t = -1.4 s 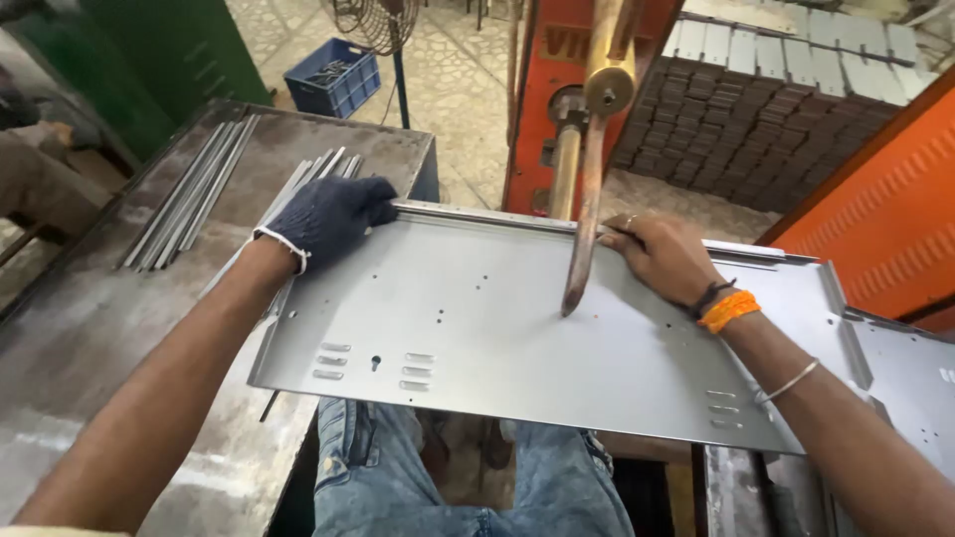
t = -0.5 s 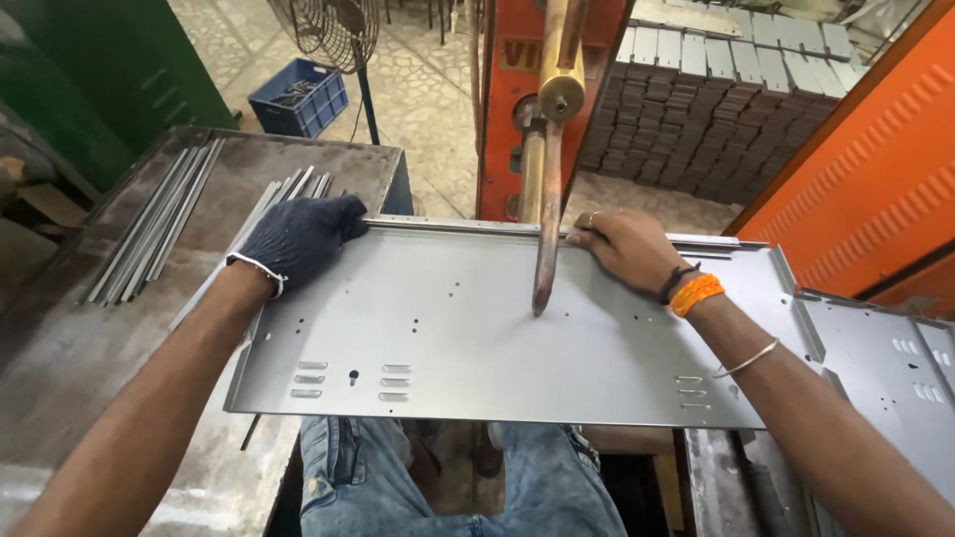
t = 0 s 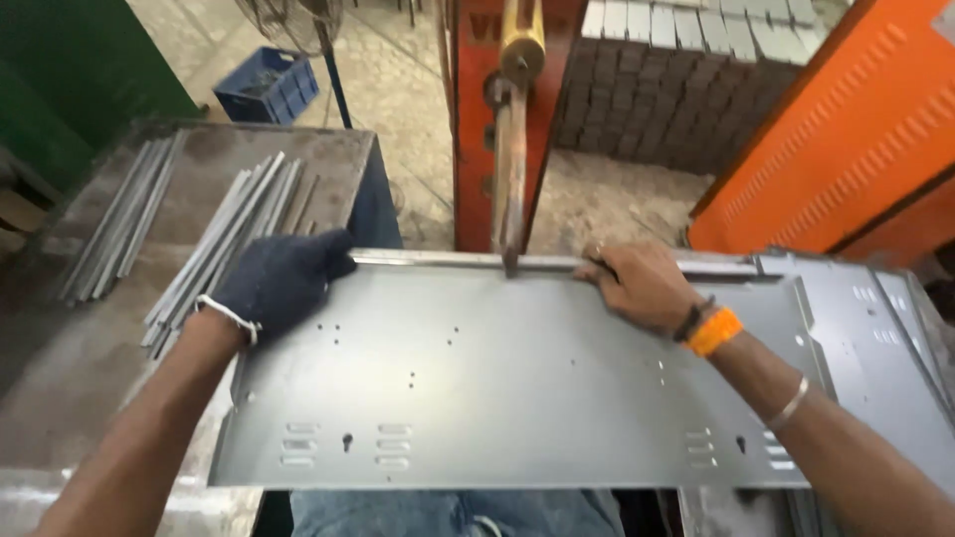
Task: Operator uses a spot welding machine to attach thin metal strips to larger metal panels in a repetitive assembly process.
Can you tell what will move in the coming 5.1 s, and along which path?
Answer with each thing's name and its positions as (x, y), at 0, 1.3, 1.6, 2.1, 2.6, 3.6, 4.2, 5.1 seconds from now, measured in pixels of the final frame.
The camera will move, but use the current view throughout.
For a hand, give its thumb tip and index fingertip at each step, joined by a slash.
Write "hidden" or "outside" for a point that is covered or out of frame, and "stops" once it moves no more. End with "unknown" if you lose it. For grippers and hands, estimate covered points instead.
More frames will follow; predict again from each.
grey vented metal panel: (530, 373) (614, 401) (665, 391) (706, 408) (511, 383) (411, 397) (323, 411) (229, 528)
long metal spacer bar: (552, 263) (618, 287) (663, 280) (691, 290) (533, 269) (457, 282) (360, 300) (252, 412)
thin metal strip: (545, 270) (610, 294) (655, 288) (683, 298) (525, 276) (449, 289) (360, 306) (253, 419)
left hand: (326, 273)/(346, 248) (416, 286)/(419, 278) (462, 260)/(463, 249) (484, 264)/(493, 269) (340, 268)/(328, 266) (480, 297)/(451, 293) (357, 313)/(330, 317) (257, 440)/(229, 439)
right hand: (580, 277)/(592, 279) (632, 299)/(662, 296) (680, 288)/(712, 293) (708, 305)/(735, 306) (631, 284)/(640, 269) (562, 295)/(580, 293) (564, 289)/(561, 294) (375, 381)/(363, 308)

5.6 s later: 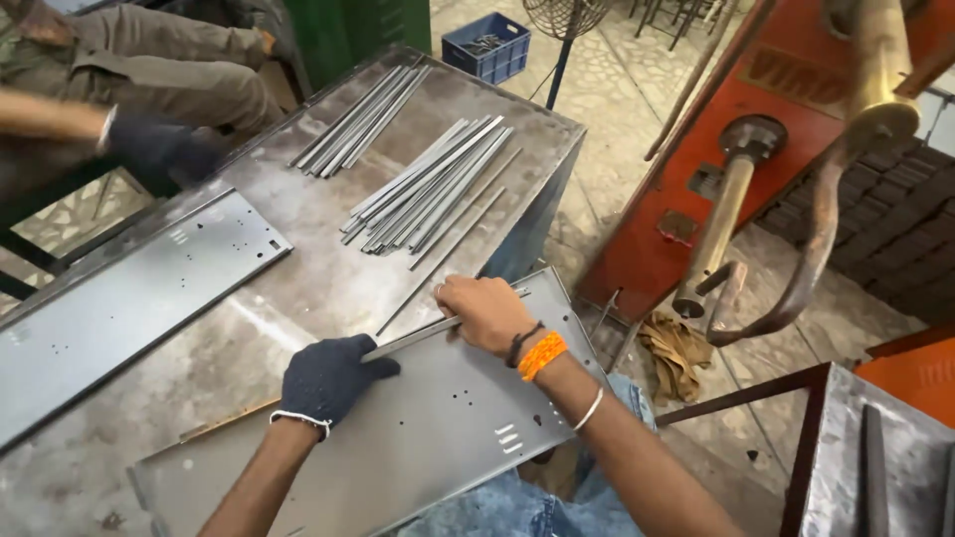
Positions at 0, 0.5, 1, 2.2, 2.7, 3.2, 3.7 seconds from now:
grey vented metal panel: (380, 425) (290, 403) (181, 409) hidden hidden hidden (345, 304)
long metal spacer bar: (410, 337) (480, 273) (407, 331) outside outside outside (864, 401)
left hand: (396, 368)/(373, 356) (228, 368)/(224, 366) (321, 307)/(339, 296) outside outside outside/(907, 536) (649, 415)/(637, 389)
right hand: (459, 313)/(456, 307) (554, 314)/(573, 310) (481, 365)/(499, 363) outside outside outside (831, 454)/(835, 415)

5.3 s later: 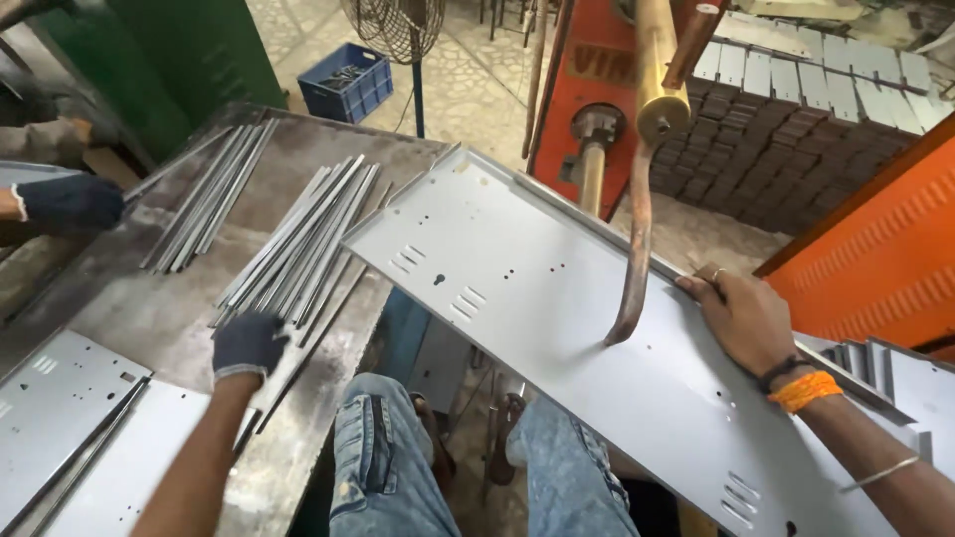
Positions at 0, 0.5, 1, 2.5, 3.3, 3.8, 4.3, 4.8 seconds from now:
grey vented metal panel: (627, 336) (606, 341) (555, 326) (570, 336) (583, 334) (568, 350) (597, 431) (667, 448)
long metal spacer bar: (701, 291) (670, 257) (614, 237) (612, 241) (614, 234) (598, 245) (626, 315) (682, 320)
thin metal strip: (306, 351) (304, 311) (399, 267) (606, 246) (608, 239) (594, 251) (624, 323) (683, 332)
left hand: (290, 336)/(281, 328) (275, 349)/(271, 356) (248, 236)/(255, 227) (413, 225)/(416, 220) (427, 219)/(437, 203) (413, 242)/(422, 226) (410, 306)/(424, 274) (479, 303)/(486, 283)
right hand: (690, 280)/(687, 281) (677, 262)/(676, 260) (631, 232)/(629, 230) (648, 251)/(639, 243) (653, 251)/(648, 247) (637, 256)/(655, 260) (657, 330)/(681, 341) (700, 336)/(737, 338)

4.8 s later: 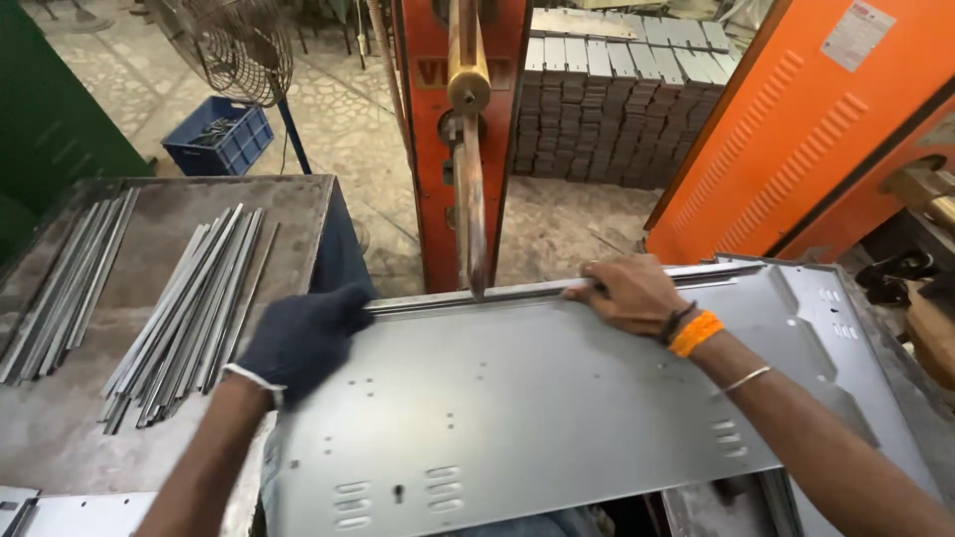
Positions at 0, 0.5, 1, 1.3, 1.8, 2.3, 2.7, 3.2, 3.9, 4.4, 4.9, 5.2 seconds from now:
grey vented metal panel: (560, 403) (589, 416) (663, 403) (684, 416) (456, 419) (392, 431) (397, 440) (303, 451) (337, 493) (379, 518) (356, 531) outside
long metal spacer bar: (545, 286) (581, 307) (629, 294) (643, 302) (467, 294) (437, 308) (445, 316) (344, 324) (374, 372) (429, 396) (546, 373) (571, 398)
thin metal strip: (537, 295) (574, 314) (623, 301) (636, 309) (459, 303) (437, 316) (445, 322) (352, 330) (382, 378) (429, 404) (342, 432) (190, 507)
left hand: (359, 322)/(363, 301) (391, 331)/(392, 318) (443, 276)/(453, 255) (451, 302)/(465, 287) (275, 320)/(263, 309) (433, 329)/(422, 310) (455, 328)/(432, 324) (357, 341)/(325, 333) (398, 387)/(359, 393) (429, 427)/(401, 409) (400, 427)/(385, 404) (272, 435)/(280, 429)
right hand: (565, 295)/(599, 289) (588, 312)/(606, 290) (657, 299)/(694, 302) (661, 302)/(694, 300) (578, 290)/(590, 282) (522, 308)/(537, 312) (526, 314)/(537, 316) (542, 310)/(540, 307) (549, 343)/(542, 323) (483, 420)/(484, 371) (575, 384)/(574, 361) (633, 427)/(640, 421)

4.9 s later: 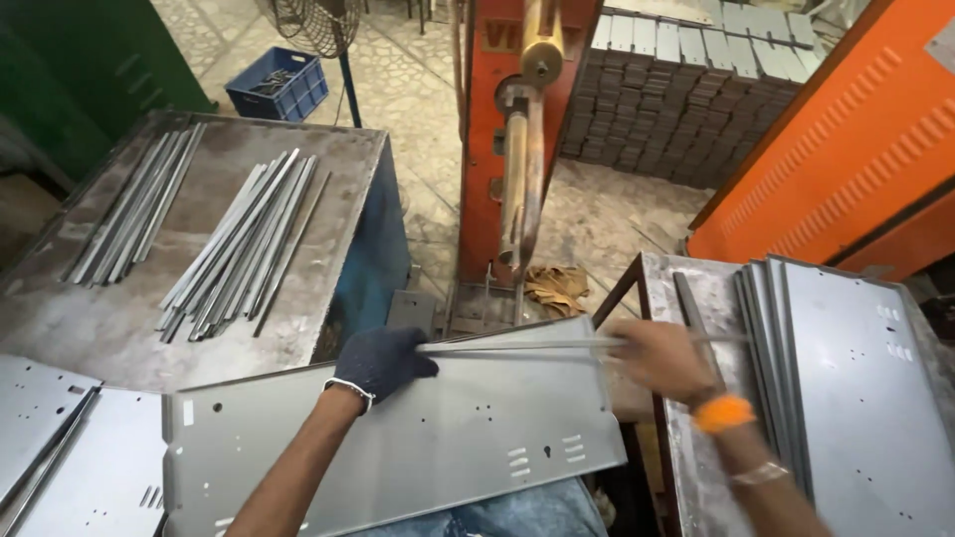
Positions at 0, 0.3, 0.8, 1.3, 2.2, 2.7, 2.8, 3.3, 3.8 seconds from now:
grey vented metal panel: (395, 440) (280, 446) outside (164, 371) stops
grey vented metal panel: (865, 403) (865, 403) (865, 403) (865, 403) outside (908, 448) (889, 418) (761, 304) (513, 288)
long metal spacer bar: (582, 343) (597, 378) (326, 367) (557, 410) (853, 446) (873, 512) (902, 518) (676, 300) (697, 307)
thin metal strip: (380, 362) (235, 405) hidden hidden hidden hidden hidden hidden hidden
left hand: (434, 368)/(422, 345) (314, 356)/(321, 353) outside (542, 383)/(554, 399) (720, 445)/(720, 453) (732, 443)/(729, 419) (712, 413)/(710, 384) (462, 335)/(461, 315) (389, 288)/(363, 273)
right hand: (610, 358)/(611, 336) (655, 414)/(663, 411) (387, 382)/(397, 378) (562, 431)/(573, 416) (818, 444)/(835, 451) (817, 434)/(833, 448) (874, 442)/(891, 449) (636, 347)/(641, 315) (709, 355)/(699, 338)

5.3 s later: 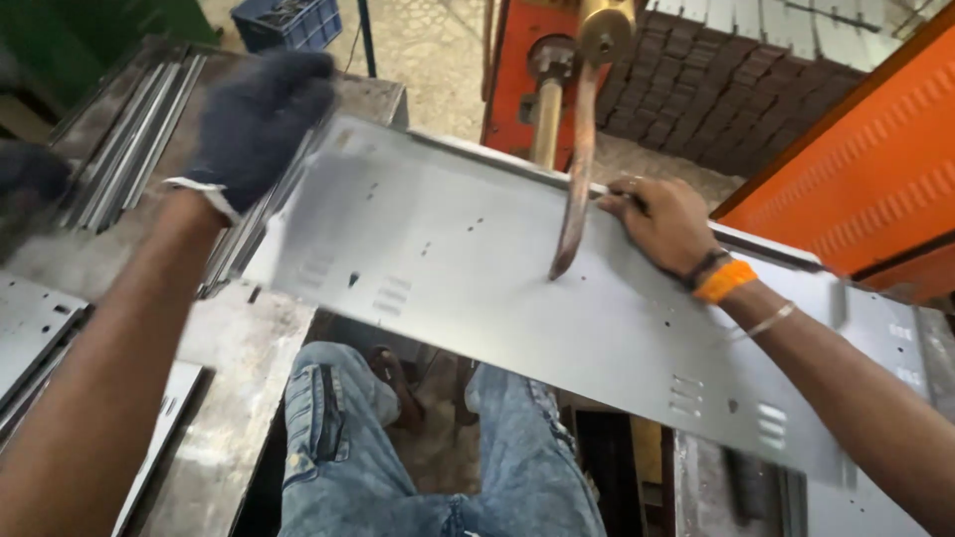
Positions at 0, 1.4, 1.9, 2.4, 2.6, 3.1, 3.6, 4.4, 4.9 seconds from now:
grey vented metal panel: (552, 291) (522, 284) (532, 282) (522, 306) (523, 307) (514, 288) (517, 284) (528, 296) (535, 351)
long metal spacer bar: (627, 198) (598, 192) (596, 186) (556, 193) (556, 192) (561, 183) (551, 183) (557, 192) (572, 234)
thin metal strip: hidden (269, 320) (219, 353) (349, 265) (508, 238) (553, 191) (545, 190) (550, 198) (564, 241)
left hand: (336, 111)/(334, 82) (271, 335)/(253, 340) (178, 405)/(194, 395) (200, 232)/(201, 219) (344, 222)/(336, 200) (356, 161)/(347, 155) (337, 175)/(348, 161) (367, 181)/(364, 162) (352, 219)/(358, 202)
right hand: (604, 202)/(604, 195) (600, 204)/(600, 197) (590, 191)/(602, 193) (581, 193)/(579, 185) (579, 194)/(574, 189) (578, 194)/(578, 188) (554, 199)/(585, 193) (550, 203)/(570, 197) (599, 240)/(612, 242)

